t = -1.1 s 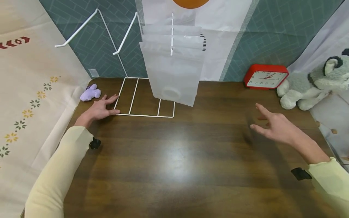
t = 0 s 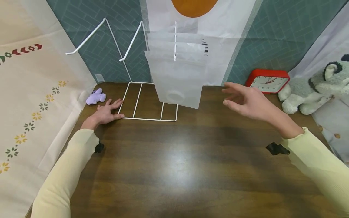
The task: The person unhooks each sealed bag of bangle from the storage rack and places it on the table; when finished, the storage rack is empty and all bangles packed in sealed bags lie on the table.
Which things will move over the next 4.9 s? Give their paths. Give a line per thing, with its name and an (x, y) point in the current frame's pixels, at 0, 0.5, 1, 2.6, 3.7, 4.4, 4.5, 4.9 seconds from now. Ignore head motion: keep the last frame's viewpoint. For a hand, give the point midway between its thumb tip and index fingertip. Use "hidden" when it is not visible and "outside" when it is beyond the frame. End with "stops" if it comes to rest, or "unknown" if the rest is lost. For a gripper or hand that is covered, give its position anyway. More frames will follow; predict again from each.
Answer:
sealed bag with white bangle: (177, 79) (177, 79) (177, 79) (178, 84) (179, 94) (212, 96) (221, 99) (248, 107)
right hand: (223, 95) (215, 72) (204, 63) (187, 58) (192, 65) (233, 69) (244, 73) (273, 86)

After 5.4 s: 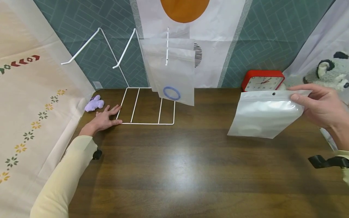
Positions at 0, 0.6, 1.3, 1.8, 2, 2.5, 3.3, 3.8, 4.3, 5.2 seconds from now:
sealed bag with white bangle: (265, 113) (261, 110) (255, 111) (254, 115) (254, 115) (254, 116) stops
right hand: (287, 93) (281, 86) (268, 87) (264, 94) (265, 94) (264, 93) (259, 96) stops

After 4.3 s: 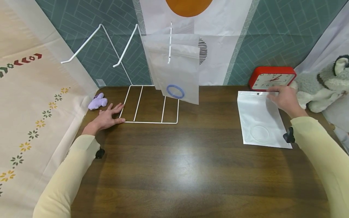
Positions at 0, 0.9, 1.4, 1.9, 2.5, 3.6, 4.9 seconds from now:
sealed bag with white bangle: (261, 119) (261, 120) (249, 138) stops
right hand: (268, 94) (269, 92) (266, 87) (252, 84) (236, 82) (207, 65) (188, 50)

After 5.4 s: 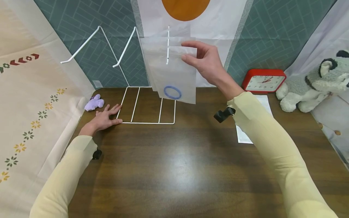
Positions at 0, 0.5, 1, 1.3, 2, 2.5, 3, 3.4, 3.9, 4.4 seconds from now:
sealed bag with blue bangle: (172, 73) (171, 73) (171, 73) (172, 76) (171, 83) (170, 86) (171, 89) (182, 95) (204, 103) (217, 109)
right hand: (180, 50) (179, 49) (180, 49) (181, 51) (181, 56) (181, 60) (184, 64) (198, 68) (223, 79) (235, 88)

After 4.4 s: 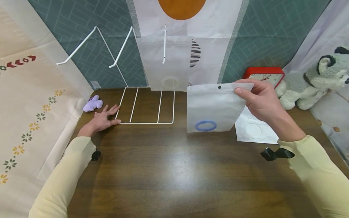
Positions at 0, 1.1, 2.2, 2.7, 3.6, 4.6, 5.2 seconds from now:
sealed bag with blue bangle: (215, 108) (214, 103) (209, 103) (209, 104) (208, 105) stops
right hand: (233, 87) (229, 77) (219, 78) (218, 79) (217, 81) (216, 84) (217, 86)

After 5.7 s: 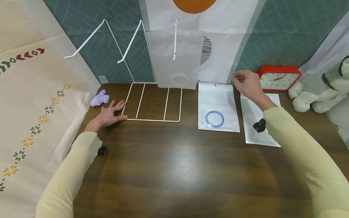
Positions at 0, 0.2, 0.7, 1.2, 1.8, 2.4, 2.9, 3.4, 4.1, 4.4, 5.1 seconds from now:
sealed bag with pale bangle: (176, 61) (176, 61) (176, 61) (176, 61) (176, 60) (176, 60) (177, 61) (178, 63) (179, 65) (180, 68) (179, 79)
right hand: (232, 76) (224, 73) (208, 53) (198, 35) (193, 33) (192, 33) (192, 33) (192, 34) (192, 36) (193, 38) (194, 48)

